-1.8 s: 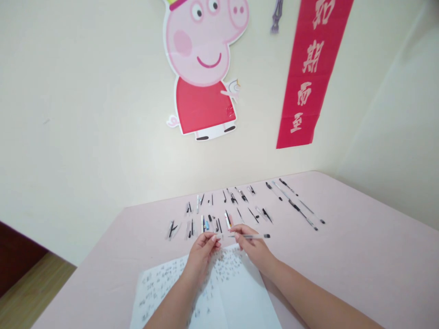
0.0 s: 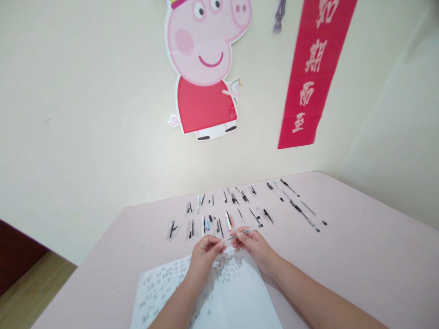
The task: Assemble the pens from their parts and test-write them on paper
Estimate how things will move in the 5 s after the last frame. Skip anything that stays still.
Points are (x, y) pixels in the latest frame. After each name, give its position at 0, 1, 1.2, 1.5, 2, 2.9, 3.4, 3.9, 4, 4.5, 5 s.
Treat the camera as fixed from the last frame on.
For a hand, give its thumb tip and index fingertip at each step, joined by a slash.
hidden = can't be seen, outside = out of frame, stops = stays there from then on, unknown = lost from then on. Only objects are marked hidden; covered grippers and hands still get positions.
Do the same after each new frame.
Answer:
clear pen barrel: (239, 235) (238, 235) (239, 234) (227, 231) (221, 232) hidden hidden hidden hidden hidden hidden
black pen end plug: (261, 226) (262, 226) (262, 227) (247, 227) (246, 229) hidden hidden hidden hidden hidden hidden
left hand: (224, 243)/(221, 244) (225, 242)/(222, 245) (224, 242)/(222, 244) (215, 236)/(214, 237) (208, 233)/(208, 233) unknown
right hand: (237, 233)/(232, 235) (237, 234)/(230, 236) (236, 234)/(231, 236) (246, 224)/(246, 224) (247, 232)/(243, 231) (278, 204)/(278, 206) (272, 200)/(275, 204) (272, 200)/(275, 204) (272, 200)/(276, 203) (274, 209)/(273, 209) (273, 212)/(271, 210)

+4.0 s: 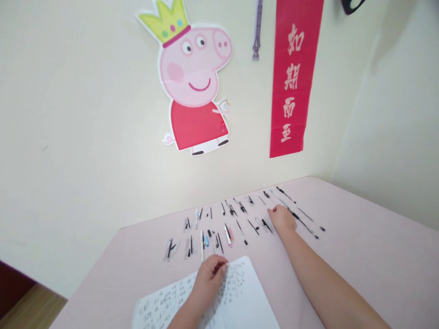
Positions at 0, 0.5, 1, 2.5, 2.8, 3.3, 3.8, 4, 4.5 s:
clear pen barrel: hidden hidden hidden (232, 235) (230, 246) (230, 252) stops
left hand: (225, 266)/(229, 267) (225, 267)/(229, 268) (224, 269)/(230, 269) (229, 253)/(233, 236) (230, 254)/(235, 244) (234, 255)/(236, 250) (234, 254)/(236, 250) stops
right hand: (270, 209)/(274, 212) (272, 218)/(271, 218) (271, 222)/(269, 220) (245, 238)/(245, 239) (237, 250)/(236, 250) (259, 223)/(254, 222) (264, 224)/(259, 223) (264, 224)/(259, 222) (263, 224)/(260, 227)

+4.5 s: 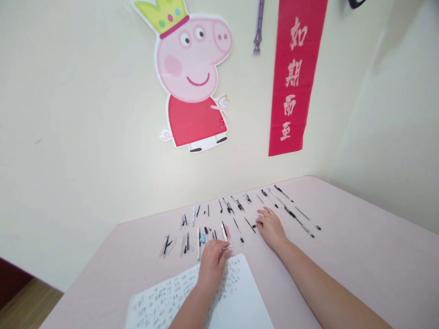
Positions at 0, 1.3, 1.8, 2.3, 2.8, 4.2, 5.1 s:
right hand: (259, 222)/(256, 225) (234, 242)/(232, 244) (235, 241)/(234, 244) (259, 219)/(256, 221) (264, 220)/(258, 221) (259, 219)/(255, 222) (257, 220)/(254, 223)

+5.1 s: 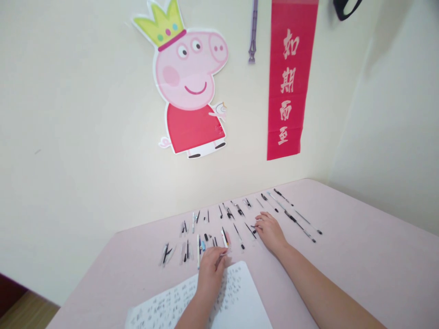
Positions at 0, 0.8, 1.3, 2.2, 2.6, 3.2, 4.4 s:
black ink refill: (264, 230) (264, 230) (264, 230) (264, 230) (264, 230) hidden (250, 227)
right hand: (258, 226)/(255, 229) (235, 249)/(229, 249) (235, 250)/(229, 250) (231, 253)/(229, 252) (240, 241)/(236, 242) (266, 228)/(263, 227) (255, 228)/(252, 231)

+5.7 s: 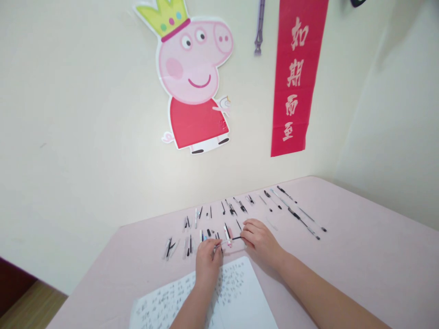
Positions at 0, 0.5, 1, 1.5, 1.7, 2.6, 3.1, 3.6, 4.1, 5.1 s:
short clear pen tube: (272, 227) (272, 227) (272, 227) (272, 227) (272, 227) (272, 227) (272, 227) (272, 227) (268, 223) (263, 218)
right hand: (243, 236)/(241, 240) (236, 244)/(231, 238) (261, 219)/(255, 216) (266, 224)/(263, 225) (267, 225)/(264, 226) (246, 234)/(241, 236) (246, 234)/(241, 236) (241, 238)/(239, 242) (261, 221)/(259, 217) (262, 220)/(257, 214)

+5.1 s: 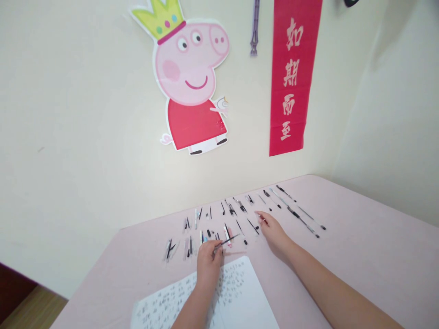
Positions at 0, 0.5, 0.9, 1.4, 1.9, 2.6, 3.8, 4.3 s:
short clear pen tube: (262, 218) (250, 225) (247, 226) (242, 230) (237, 237) (238, 237) (238, 237) (239, 240)
right hand: (262, 219)/(256, 213) (248, 224)/(249, 223) (245, 227)/(247, 225) (239, 233)/(242, 231) (237, 240)/(237, 236) (238, 241)/(236, 238) (242, 235)/(242, 237) (241, 234)/(246, 244)

